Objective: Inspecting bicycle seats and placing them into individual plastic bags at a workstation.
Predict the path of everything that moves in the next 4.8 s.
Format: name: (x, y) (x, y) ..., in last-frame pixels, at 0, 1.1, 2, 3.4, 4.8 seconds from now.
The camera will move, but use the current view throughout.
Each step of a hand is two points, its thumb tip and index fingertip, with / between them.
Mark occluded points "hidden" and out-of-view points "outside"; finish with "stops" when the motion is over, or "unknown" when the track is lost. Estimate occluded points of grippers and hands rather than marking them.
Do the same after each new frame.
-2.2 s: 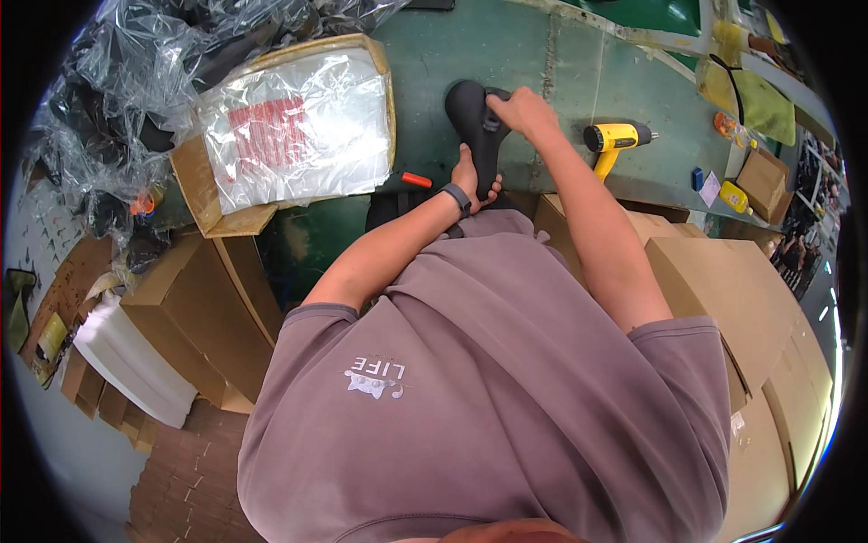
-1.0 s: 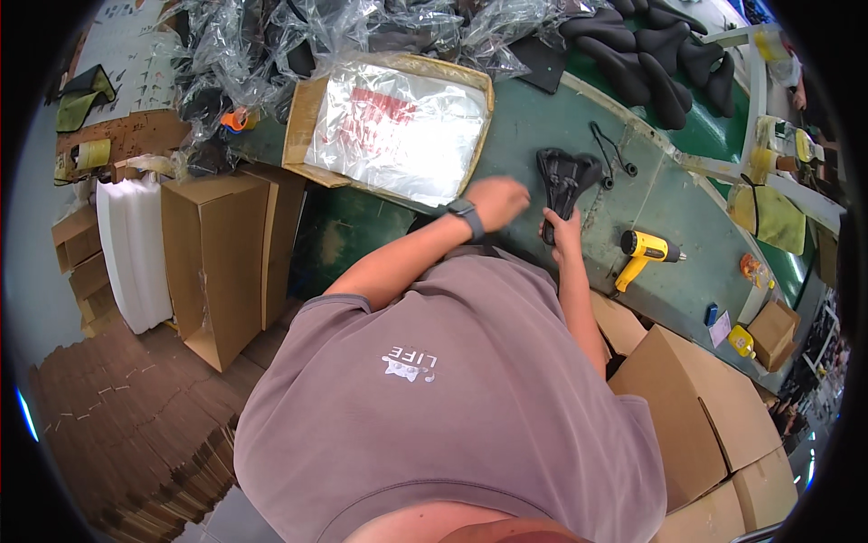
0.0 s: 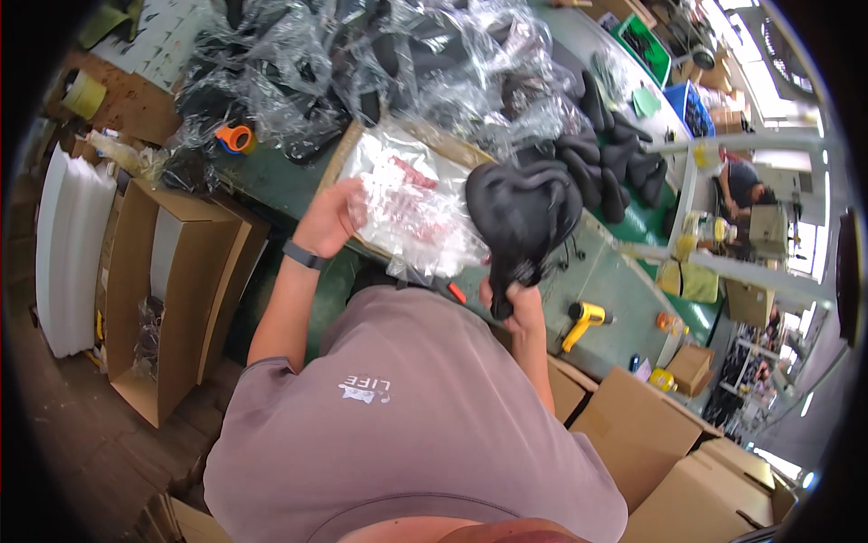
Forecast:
black bicycle seat: (582, 174) (582, 174) (573, 185) (518, 243) (502, 271)
left hand: (354, 180)/(359, 185) (406, 278)/(414, 258) (516, 280)/(509, 261) (501, 253)/(518, 277) (434, 228)/(434, 230)
right hand: (505, 285)/(488, 260) (434, 222)/(436, 199) (571, 163)/(559, 163) (532, 240)/(543, 252) (497, 296)/(503, 286)

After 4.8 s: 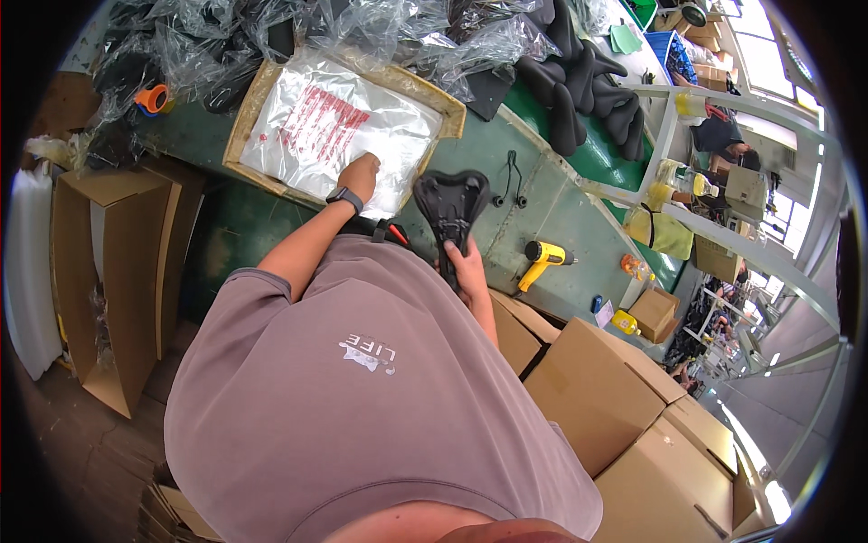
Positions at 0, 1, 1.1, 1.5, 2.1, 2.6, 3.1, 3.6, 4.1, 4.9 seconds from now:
black bicycle seat: (452, 210) hidden hidden outside hidden hidden hidden hidden hidden hidden
black bicycle seat: (564, 124) (564, 124) (564, 124) (564, 124) (564, 135) (482, 185) (440, 203) (421, 207) (455, 204) (420, 173)
clear plastic bag with red print: (339, 132) outside outside outside hidden hidden hidden hidden hidden hidden
left hand: (375, 163)/(375, 165) (382, 98)/(376, 50) (380, 64)/(378, 26) outside (375, 21)/(377, 3) (465, 203)/(454, 225) (421, 208)/(431, 224) (413, 207)/(423, 226) (456, 238)/(454, 231) (386, 157)/(385, 160)
right hand: (445, 241)/(452, 228) (385, 129)/(396, 83) (382, 127)/(388, 79) (478, 146)/(481, 137) (556, 107)/(558, 94) (494, 213)/(483, 214) (420, 220)/(436, 200) (444, 192)/(451, 173) (468, 197)/(487, 196) (414, 213)/(433, 197)

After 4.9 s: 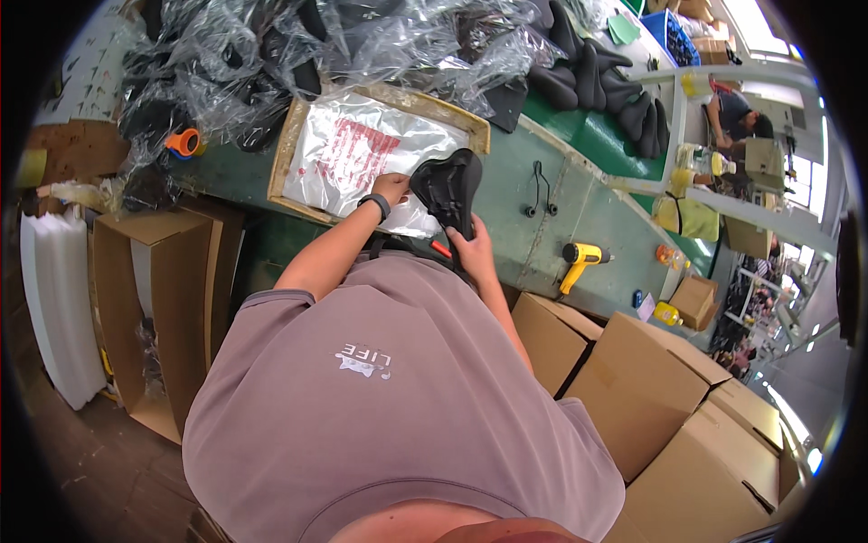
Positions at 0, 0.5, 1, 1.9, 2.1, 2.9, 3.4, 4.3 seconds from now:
black bicycle seat: (449, 190) (414, 163) (277, 23) hidden hidden hidden hidden hidden
black bicycle seat: (553, 86) (553, 86) (553, 86) (553, 86) (553, 86) (530, 170) (525, 247) (413, 153)
clear plastic bag with red print: (369, 156) (341, 169) (267, 38) hidden hidden hidden hidden hidden
clear plastic bag with red print: hidden hidden hidden (383, 158) (383, 158) (383, 158) (377, 164) (336, 219)
left hand: (414, 179)/(414, 182) (402, 215)/(402, 213) (326, 68)/(322, 47) (473, 233)/(485, 219) (449, 228)/(456, 212) (450, 208)/(447, 196) (407, 183)/(405, 185) (332, 246)/(346, 244)
right hand: (449, 228)/(465, 211) (436, 195)/(458, 166) (388, 179)/(381, 141) (525, 190)/(531, 184) (546, 109)/(538, 114) (499, 203)/(530, 190) (515, 281)/(509, 263) (422, 190)/(426, 168)

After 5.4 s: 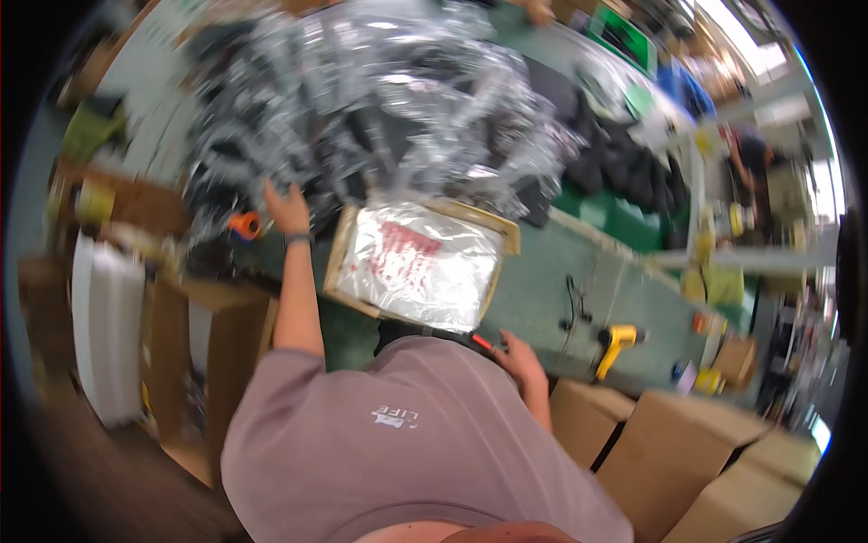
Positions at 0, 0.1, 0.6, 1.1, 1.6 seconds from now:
black bicycle seat: (602, 162) (602, 162) (602, 162) (586, 212) (575, 299)
left hand: (295, 183)/(269, 177) (351, 211)/(323, 197) (469, 319)/(470, 301) (529, 277)/(520, 267) (532, 312)/(528, 293)
right hand: (494, 349)/(504, 330) (512, 341)/(522, 325) (573, 182)/(594, 187) (578, 233)/(570, 237) (621, 304)/(626, 289)

